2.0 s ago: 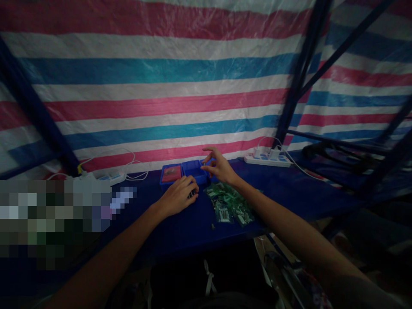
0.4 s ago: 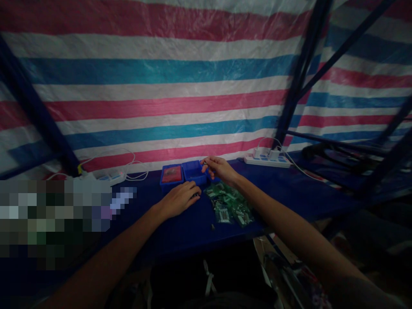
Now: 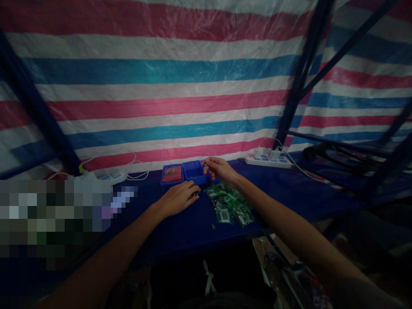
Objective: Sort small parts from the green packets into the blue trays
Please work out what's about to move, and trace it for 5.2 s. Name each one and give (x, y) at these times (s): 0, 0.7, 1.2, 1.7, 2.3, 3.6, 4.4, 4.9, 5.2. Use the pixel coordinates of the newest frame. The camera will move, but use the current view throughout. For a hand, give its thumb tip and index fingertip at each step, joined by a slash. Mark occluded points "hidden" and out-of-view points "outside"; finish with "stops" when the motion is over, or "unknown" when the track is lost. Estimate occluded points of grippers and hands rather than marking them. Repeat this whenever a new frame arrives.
left hand: (199, 197)/(200, 194) (197, 196)/(196, 195) (197, 197)/(196, 195) (197, 197)/(196, 194) (198, 198)/(197, 194) (213, 212)/(210, 210) (203, 197)/(201, 196) (213, 207)/(216, 206) (210, 205)/(212, 203)
right hand: (204, 161)/(202, 165) (203, 165)/(203, 159) (201, 166)/(200, 162) (204, 165)/(203, 168) (205, 172)/(205, 174) (217, 203)/(215, 198) (213, 193)/(212, 192) (210, 176)/(211, 172) (210, 165)/(212, 162)

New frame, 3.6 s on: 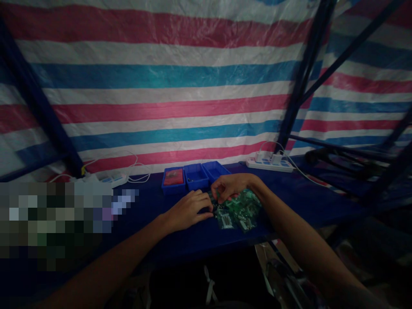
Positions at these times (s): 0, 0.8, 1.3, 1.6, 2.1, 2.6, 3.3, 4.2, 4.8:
left hand: (215, 216)/(212, 213) (204, 200)/(203, 199) (214, 211)/(218, 209) (211, 209)/(214, 206) (209, 207)/(209, 205) (210, 210)/(206, 205) (207, 204)/(202, 201) (212, 208)/(214, 204) (210, 206)/(216, 203)
right hand: (219, 206)/(217, 201) (214, 196)/(214, 195) (211, 179)/(212, 175) (211, 168)/(214, 165) stops

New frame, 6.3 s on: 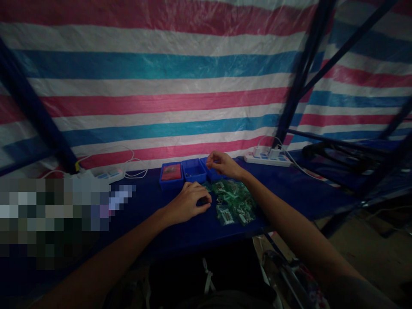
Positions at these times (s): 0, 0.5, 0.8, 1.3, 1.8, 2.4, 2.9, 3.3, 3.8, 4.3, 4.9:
bunch of small black parts: (181, 197) (181, 197) (181, 197) (181, 197) (181, 197) (181, 197) (181, 197) (202, 198) (195, 194) hidden hidden
left hand: (212, 204)/(211, 204) (220, 222)/(216, 212) (219, 217)/(217, 213) (211, 203)/(207, 201) (210, 208)/(205, 203) (216, 211)/(214, 205) (221, 215)/(218, 209) (210, 201)/(209, 199) (199, 194)/(201, 191) (199, 192)/(198, 193) (197, 194)/(194, 192)
right hand: (206, 164)/(209, 162) (206, 165)/(209, 163) (206, 165)/(209, 163) (206, 165)/(209, 163) (206, 165)/(210, 163) (206, 160)/(205, 158) (205, 159)/(203, 160) stops

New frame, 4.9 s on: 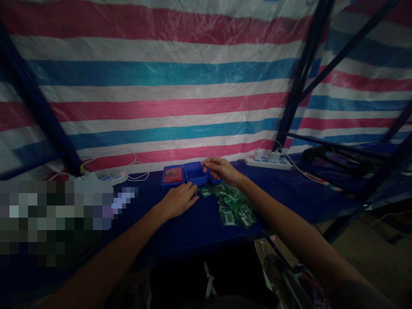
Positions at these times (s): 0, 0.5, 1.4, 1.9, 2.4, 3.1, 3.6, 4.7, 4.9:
right hand: (206, 165)/(203, 165) (206, 163)/(203, 165) (204, 168)/(202, 165) (202, 172)/(206, 167) (203, 170)/(207, 167) (204, 166)/(201, 167) (201, 172)/(200, 168) (204, 164)/(202, 163) (203, 166)/(205, 164)

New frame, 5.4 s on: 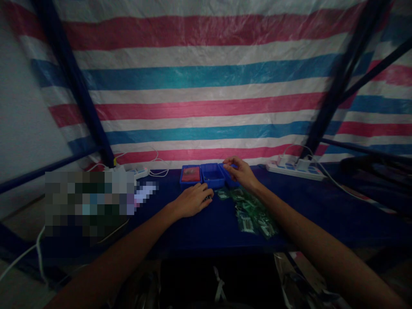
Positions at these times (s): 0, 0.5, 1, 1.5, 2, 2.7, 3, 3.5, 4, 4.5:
right hand: (224, 165)/(225, 164) (225, 163)/(225, 165) (226, 162)/(224, 164) (226, 162)/(224, 162) (224, 167)/(226, 163) (228, 161)/(226, 160) (224, 165)/(224, 161) (222, 168)/(226, 165) (223, 166)/(219, 165) (219, 173)/(221, 169)

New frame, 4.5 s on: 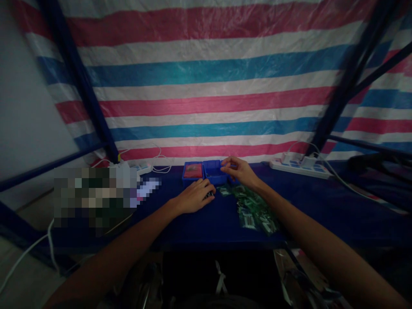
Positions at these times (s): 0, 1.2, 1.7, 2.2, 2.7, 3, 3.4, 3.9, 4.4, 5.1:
right hand: (221, 170)/(223, 166) (220, 172)/(223, 169) (226, 164)/(222, 161) (229, 161)/(225, 161) (223, 167)/(222, 162) (223, 168)/(223, 166) (222, 170)/(225, 170) (221, 174)/(224, 173) (237, 209)/(235, 202) (228, 204)/(230, 199)

